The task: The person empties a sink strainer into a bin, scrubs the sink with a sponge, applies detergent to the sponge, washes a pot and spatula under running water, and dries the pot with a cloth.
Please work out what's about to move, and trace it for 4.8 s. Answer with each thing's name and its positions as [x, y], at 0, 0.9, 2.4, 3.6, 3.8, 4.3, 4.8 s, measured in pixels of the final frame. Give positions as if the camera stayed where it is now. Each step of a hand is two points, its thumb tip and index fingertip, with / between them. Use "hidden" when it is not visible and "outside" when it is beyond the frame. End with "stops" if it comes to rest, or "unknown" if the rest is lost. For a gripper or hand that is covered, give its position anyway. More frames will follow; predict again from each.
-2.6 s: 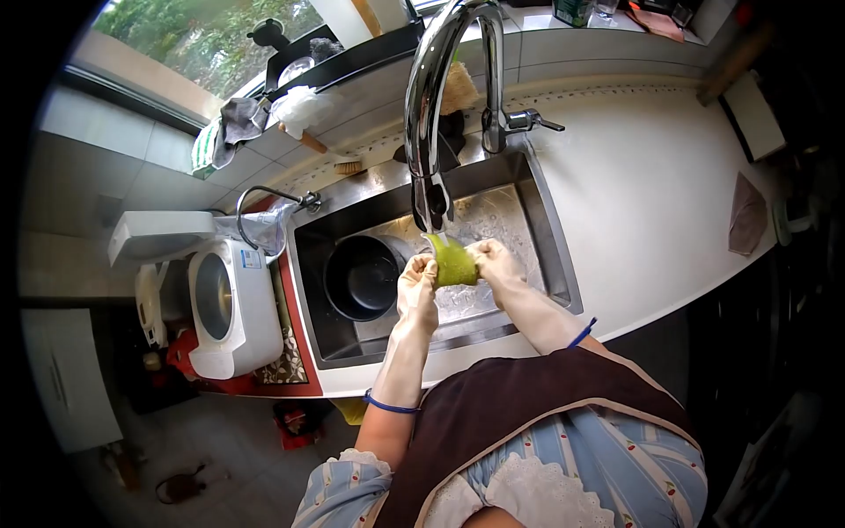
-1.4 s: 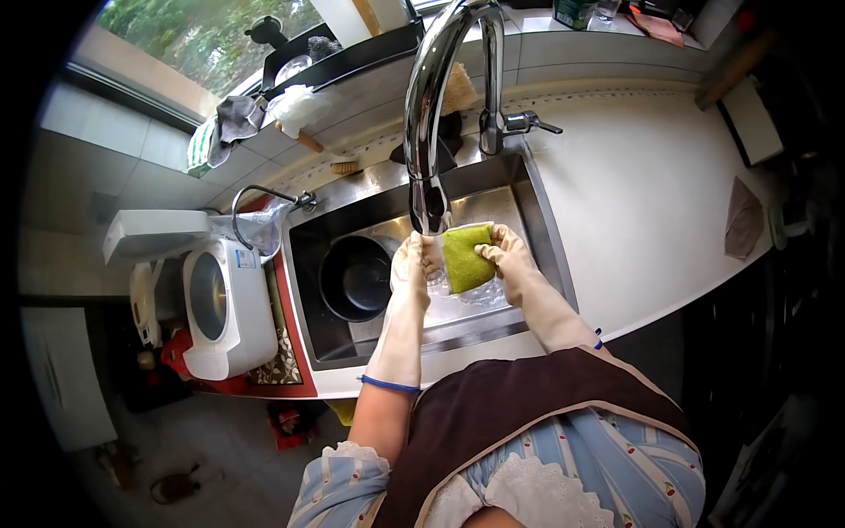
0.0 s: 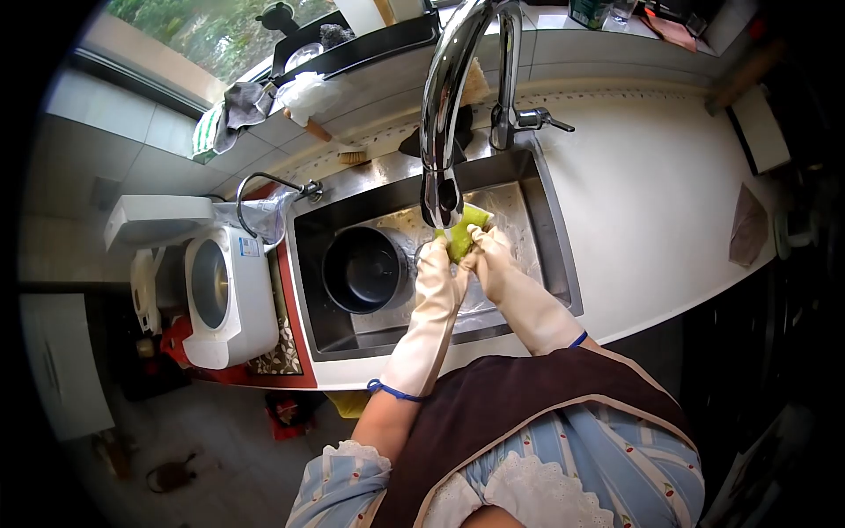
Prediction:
green sponge cloth with striped back: [463, 230] [456, 239] [469, 268] [465, 244] [460, 238] [469, 249] [462, 250]
left hand: [466, 250]/[447, 247] [428, 249]/[415, 241] [461, 269]/[461, 250] [441, 230]/[447, 233] [430, 231]/[431, 231] [440, 250]/[438, 240] [379, 300]/[376, 301]
right hand: [473, 230]/[469, 223] [470, 222]/[470, 214] [481, 212]/[477, 226] [479, 209]/[477, 221] [481, 212]/[476, 216] [474, 228]/[475, 225] [473, 241]/[461, 232]

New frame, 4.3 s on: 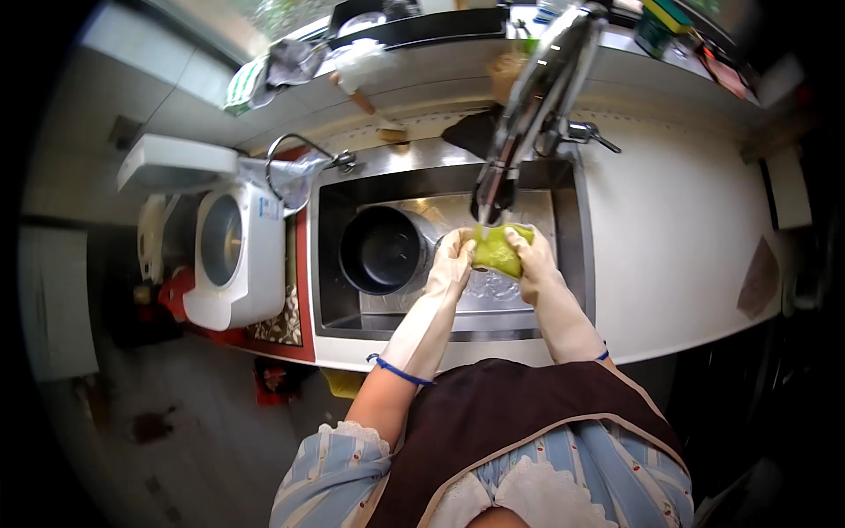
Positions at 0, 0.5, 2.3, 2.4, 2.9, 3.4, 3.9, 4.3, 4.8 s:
green sponge cloth with striped back: [499, 249] [494, 250] hidden [525, 233] [510, 243] [510, 257] [511, 271] [483, 248] [484, 242]
black inner pot: [382, 249] [380, 247] [486, 251] [484, 242] [491, 260] [490, 246] [435, 237] [390, 253] [383, 252]
left hand: [469, 245]/[468, 235] [392, 284]/[389, 284] [440, 265]/[445, 254] [439, 268]/[443, 256] [444, 233]/[438, 239] [436, 264]/[464, 255] [379, 224]/[401, 226] [386, 253]/[379, 249] [399, 285]/[392, 280]
right hand: [509, 229]/[509, 226] [508, 242]/[496, 231] [502, 239]/[501, 244] [497, 261]/[502, 266] [493, 251]/[499, 241] [546, 231]/[523, 223] [521, 261]/[509, 257] [500, 236]/[490, 231] [517, 224]/[492, 211]

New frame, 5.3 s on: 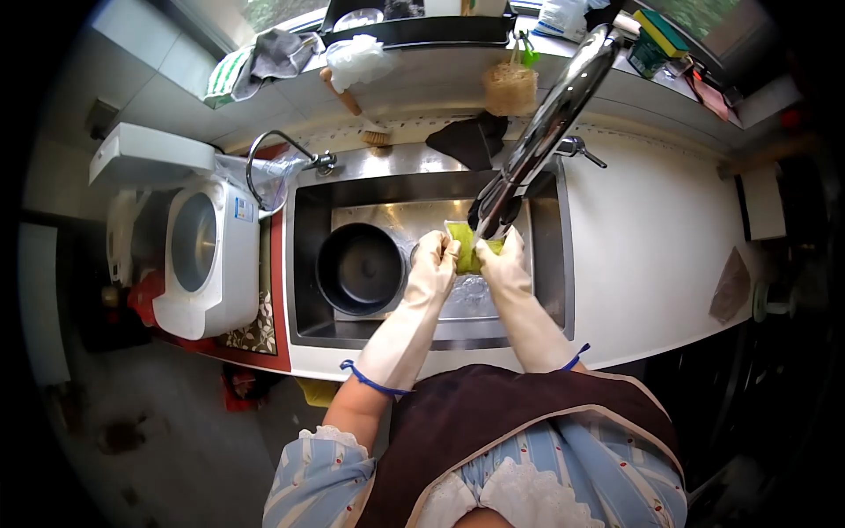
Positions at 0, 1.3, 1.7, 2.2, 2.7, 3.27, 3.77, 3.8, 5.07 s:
green sponge cloth with striped back: [470, 248] [455, 233] [481, 243] [490, 267] [480, 273] [471, 278] [398, 60] [384, 32] outside
black inner pot: [360, 269] [360, 269] [360, 269] [360, 269] [360, 269] [360, 269] [360, 269] [360, 269] [374, 255]
left hand: [457, 239]/[451, 247] [465, 232]/[477, 242] [483, 232]/[499, 248] [493, 252]/[507, 269] [504, 287]/[502, 289] [470, 286]/[475, 287] [422, 48]/[400, 53] [411, 22]/[391, 39] [383, 292]/[391, 298]
right hand: [478, 246]/[489, 232] [579, 190]/[574, 202] [564, 189]/[566, 198] [485, 245]/[469, 234] [463, 239]/[454, 251] [478, 244]/[481, 238] [500, 311]/[504, 313] [499, 308]/[503, 310] [527, 224]/[523, 221]

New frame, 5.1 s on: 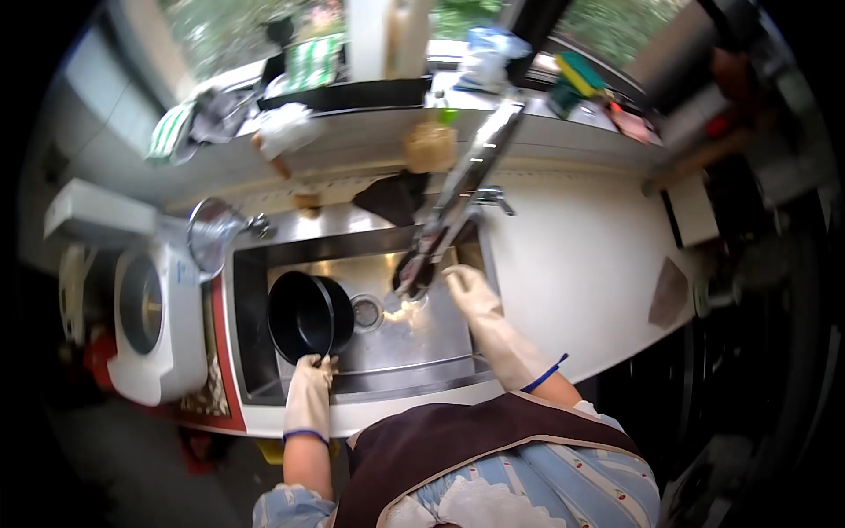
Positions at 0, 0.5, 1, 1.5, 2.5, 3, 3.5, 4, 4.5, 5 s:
black inner pot: [310, 317] [381, 319] [381, 344] [328, 344] [470, 326] [491, 308] [522, 358] [541, 355] [551, 296] [530, 296]
brown drying cloth: [668, 293] [668, 293] [668, 293] [668, 293] [679, 291] [660, 284] [593, 366] [588, 279] [560, 386] [631, 365]
left hand: [323, 351]/[332, 356] [418, 366]/[426, 378] [291, 355]/[326, 338] [271, 343]/[299, 328] [461, 317]/[460, 322] [495, 302]/[471, 312] [530, 354]/[521, 350] [508, 390]/[509, 373] [526, 349]/[530, 304] [521, 305]/[527, 302]
right hand: [450, 275]/[447, 272] [416, 298]/[396, 304] [413, 297]/[397, 304] [414, 299]/[410, 306] [655, 308]/[659, 310] [702, 292]/[695, 288] [550, 402]/[545, 391] [597, 269]/[578, 257] [567, 308]/[542, 298] [637, 326]/[622, 323]

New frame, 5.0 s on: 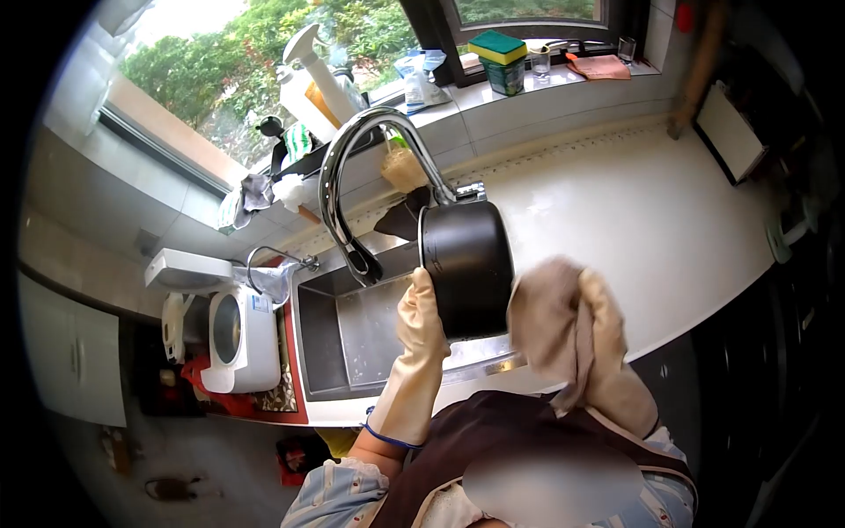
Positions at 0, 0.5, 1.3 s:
black inner pot: [466, 269] [484, 268] [464, 267]
brown drying cloth: [552, 323] [480, 259] [540, 333]
left hand: [417, 273]/[450, 273] [410, 266]/[453, 253] [369, 253]/[419, 231]
right hand: [583, 277]/[555, 276] [454, 303]/[452, 296] [570, 311]/[545, 317]

